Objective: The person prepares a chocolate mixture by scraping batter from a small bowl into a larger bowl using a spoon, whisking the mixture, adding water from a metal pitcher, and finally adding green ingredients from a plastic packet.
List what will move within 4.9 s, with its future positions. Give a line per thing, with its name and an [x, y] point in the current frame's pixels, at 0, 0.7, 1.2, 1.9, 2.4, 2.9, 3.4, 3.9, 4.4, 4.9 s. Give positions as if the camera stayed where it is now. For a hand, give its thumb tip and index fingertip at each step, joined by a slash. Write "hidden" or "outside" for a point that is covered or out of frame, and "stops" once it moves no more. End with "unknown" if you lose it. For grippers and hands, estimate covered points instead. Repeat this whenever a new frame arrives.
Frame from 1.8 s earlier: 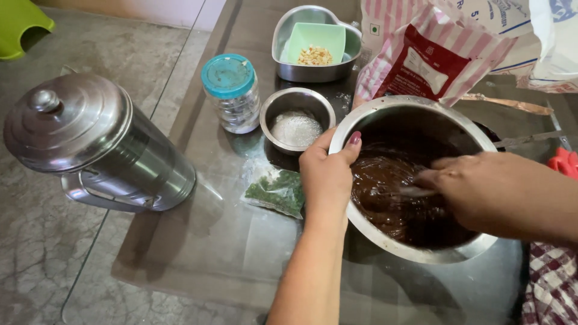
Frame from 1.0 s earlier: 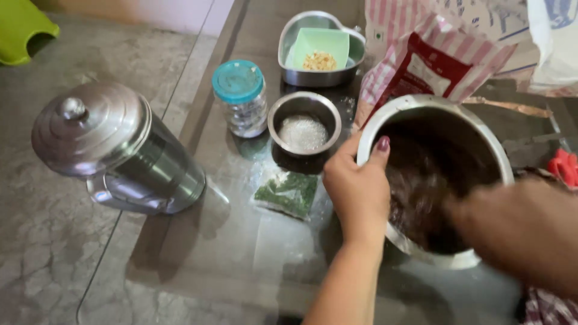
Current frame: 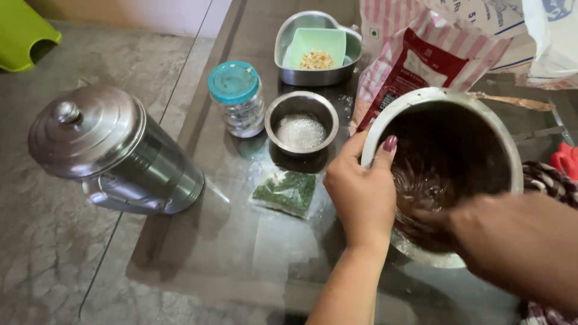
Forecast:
metal wire whisk: [421, 217] [439, 139] [430, 137] [444, 203] [450, 205] [451, 190] [456, 180] [460, 163] [458, 153] [451, 157]
right hand: [455, 229]/[433, 214] [484, 157]/[449, 136] [461, 173]/[431, 130] [486, 224]/[425, 196] [503, 222]/[436, 196] [502, 215]/[468, 207] [502, 211]/[479, 187] [509, 199]/[476, 173] [499, 185]/[468, 159] [497, 184]/[456, 153]

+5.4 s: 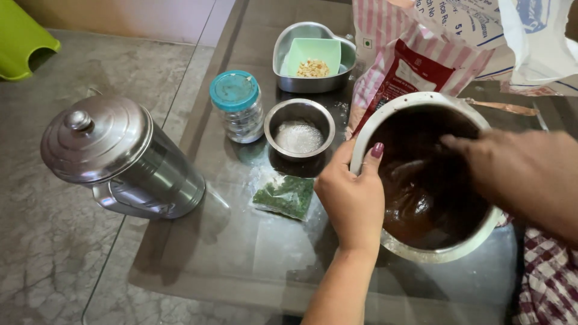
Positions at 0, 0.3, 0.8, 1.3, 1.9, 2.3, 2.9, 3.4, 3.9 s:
large steel mixing pot: [427, 177] [424, 177] [427, 178] [426, 176] [426, 177] [424, 178] [420, 175] [423, 175] [412, 168]
metal wire whisk: [443, 149] [405, 208] [438, 214] [441, 138] [443, 147] [396, 187] [392, 194] [407, 218] [458, 152]
left hand: [379, 147]/[366, 139] [373, 145]/[360, 140] [377, 145]/[364, 134] [376, 146]/[364, 135] [376, 146]/[364, 138] [372, 146]/[361, 142] [368, 144]/[357, 140] [370, 145]/[358, 138] [354, 137]/[344, 135]
right hand: [482, 177]/[453, 146] [445, 231]/[434, 221] [486, 221]/[461, 216] [481, 165]/[445, 131] [475, 178]/[444, 149] [424, 213]/[393, 182] [413, 230]/[383, 187] [450, 227]/[412, 205] [479, 160]/[454, 140]

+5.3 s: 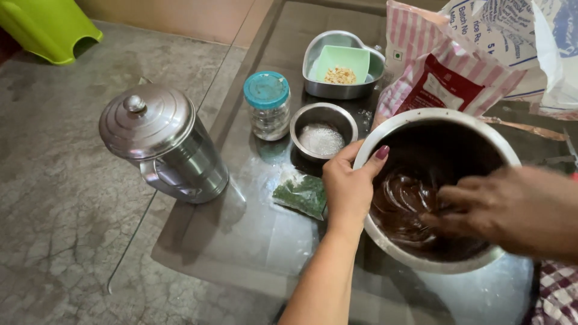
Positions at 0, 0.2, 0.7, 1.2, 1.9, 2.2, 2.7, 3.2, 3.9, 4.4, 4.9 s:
large steel mixing pot: [438, 190] [440, 189] [447, 190] [450, 193] [447, 190] [449, 195] [453, 192] [463, 196] [450, 191] [450, 192] [444, 190]
metal wire whisk: [429, 215] [429, 173] [447, 178] [462, 167] [457, 219] [430, 204] [437, 226] [475, 226] [455, 235] [470, 211] [453, 200]
left hand: [387, 147]/[380, 143] [391, 146]/[384, 140] [402, 150]/[391, 140] [408, 154]/[395, 142] [404, 154]/[390, 144] [406, 156]/[393, 149] [410, 155]/[401, 143] [421, 156]/[407, 137] [405, 154]/[393, 145] [399, 155]/[387, 153] [389, 157]/[378, 154]
right hand: [466, 223]/[416, 219] [485, 210]/[428, 161] [487, 191]/[447, 162] [497, 197]/[462, 156] [508, 240]/[466, 210] [459, 205]/[425, 177] [459, 260]/[436, 236] [513, 250]/[504, 244] [467, 254]/[447, 240] [491, 227]/[461, 217] [479, 222]/[470, 214]

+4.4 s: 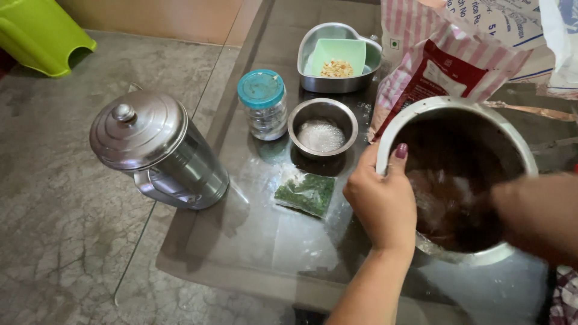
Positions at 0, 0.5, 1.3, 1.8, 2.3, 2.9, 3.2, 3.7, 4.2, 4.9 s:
large steel mixing pot: [456, 181] [450, 179] [443, 170] [418, 178] stops
metal wire whisk: [479, 200] [461, 190] [451, 163] [430, 154] [393, 180] [321, 206] stops
steel pitcher with lid: [163, 152] [163, 152] [163, 152] [163, 152] [163, 152] [163, 152] [163, 152] [163, 152] [173, 152] [223, 154]
small round steel bowl: [322, 128] [322, 128] [322, 128] [322, 128] [322, 128] [322, 128] [322, 128] [322, 128] [322, 128] [303, 154]
left hand: [403, 146]/[390, 143] [392, 148]/[381, 146] [361, 130]/[351, 126] [338, 138]/[334, 125] [313, 140]/[305, 118] [226, 136]/[176, 106] [188, 130]/[131, 115] [154, 134]/[95, 131] [108, 156]/[163, 180] [168, 128]/[168, 182]
right hand: [501, 216]/[469, 207] [489, 211]/[479, 203] [500, 179]/[464, 154] [472, 160]/[443, 139] [419, 153]/[409, 135] [301, 208]/[298, 171] [282, 225]/[275, 176] [303, 200]/[330, 152] [306, 197]/[323, 154] [300, 194]/[316, 176]

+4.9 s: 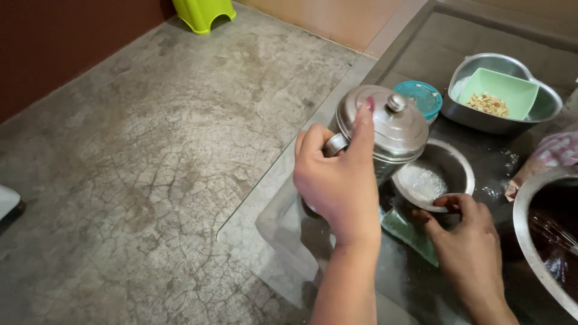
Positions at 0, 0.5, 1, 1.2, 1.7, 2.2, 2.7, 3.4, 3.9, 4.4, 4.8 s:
steel pitcher with lid: [372, 149] [332, 164] [347, 153] [356, 148] [366, 134] [359, 141] [364, 136] [364, 135] [362, 135] [363, 152] [390, 149]
small round steel bowl: [433, 175] [430, 181] [438, 183] [442, 185] [451, 191] [436, 193] [439, 192] [444, 193] [448, 193] [443, 190] [444, 179]
left hand: [368, 108]/[340, 159] [402, 126]/[361, 126] [438, 148]/[414, 127] [449, 160]/[433, 135] [469, 162]/[461, 137] [450, 151]/[427, 129] [461, 152]/[436, 135] [463, 154]/[450, 124] [461, 152]/[451, 122] [444, 132]/[415, 122] [421, 102]/[370, 121]
right hand: [422, 216]/[445, 204] [431, 220]/[446, 206] [436, 225]/[447, 209] [433, 223]/[448, 209] [425, 220]/[448, 214] [430, 233]/[438, 219] [432, 233]/[434, 217] [426, 232]/[431, 214] [423, 229]/[435, 212] [434, 225]/[445, 212] [444, 221]/[452, 206]

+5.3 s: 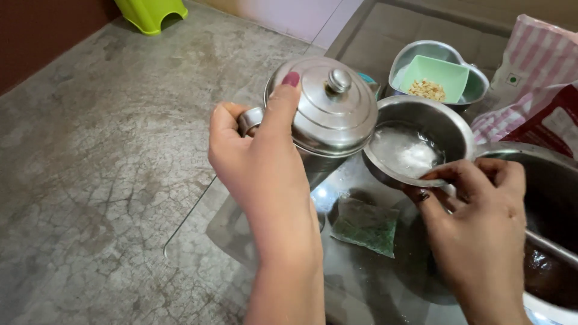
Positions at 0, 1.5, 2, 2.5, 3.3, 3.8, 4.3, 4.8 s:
steel pitcher with lid: [316, 131] [336, 139] stops
small round steel bowl: [416, 142] [572, 140] [577, 139] outside outside [474, 117] [397, 131] [381, 137]
left hand: [285, 87]/[262, 126] [323, 97]/[280, 110] [471, 133]/[458, 86] [458, 159]/[446, 113] [438, 157]/[424, 139] [407, 111]/[387, 100] [349, 111]/[343, 103] [354, 131]/[343, 137]
right hand: [416, 187]/[438, 173] [574, 205]/outside [575, 198]/outside outside outside [482, 171]/[500, 155] [408, 177]/[418, 158] [378, 177]/[397, 164]

